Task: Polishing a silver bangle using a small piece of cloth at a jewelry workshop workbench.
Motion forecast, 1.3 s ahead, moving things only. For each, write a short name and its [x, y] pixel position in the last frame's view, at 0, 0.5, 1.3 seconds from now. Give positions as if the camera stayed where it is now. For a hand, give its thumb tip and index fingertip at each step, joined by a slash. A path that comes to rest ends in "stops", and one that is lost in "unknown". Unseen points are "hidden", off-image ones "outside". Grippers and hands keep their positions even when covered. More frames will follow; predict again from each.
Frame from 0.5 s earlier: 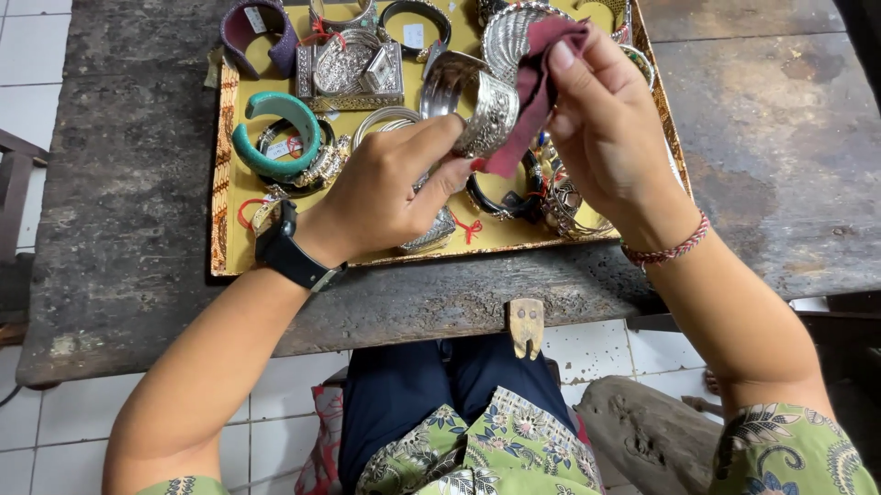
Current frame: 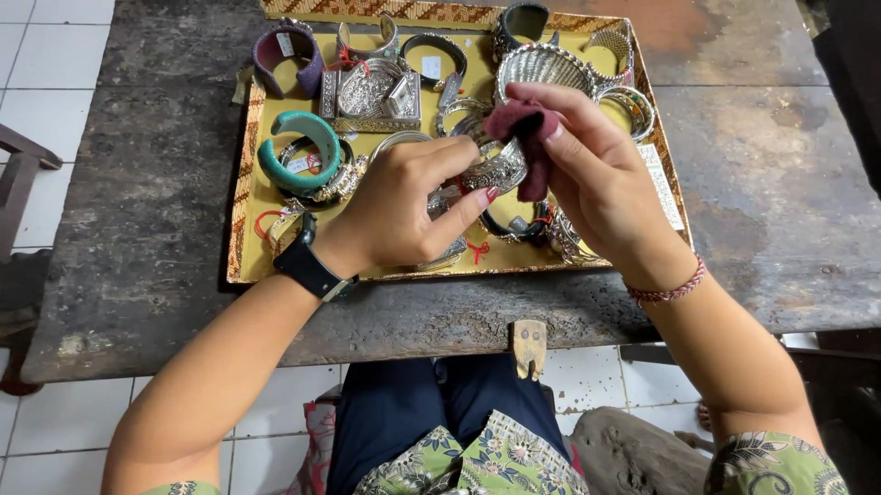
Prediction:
wide engraved silver bangle: [491, 161] [495, 126] [466, 122]
maroon polishing cloth: [527, 133] [547, 149] [511, 176]
left hand: [488, 194]/[456, 195] [475, 140]/[467, 95] [457, 114]/[470, 106]
right hand: [547, 129]/[514, 93] [535, 133]/[524, 125] [503, 155]/[492, 144]

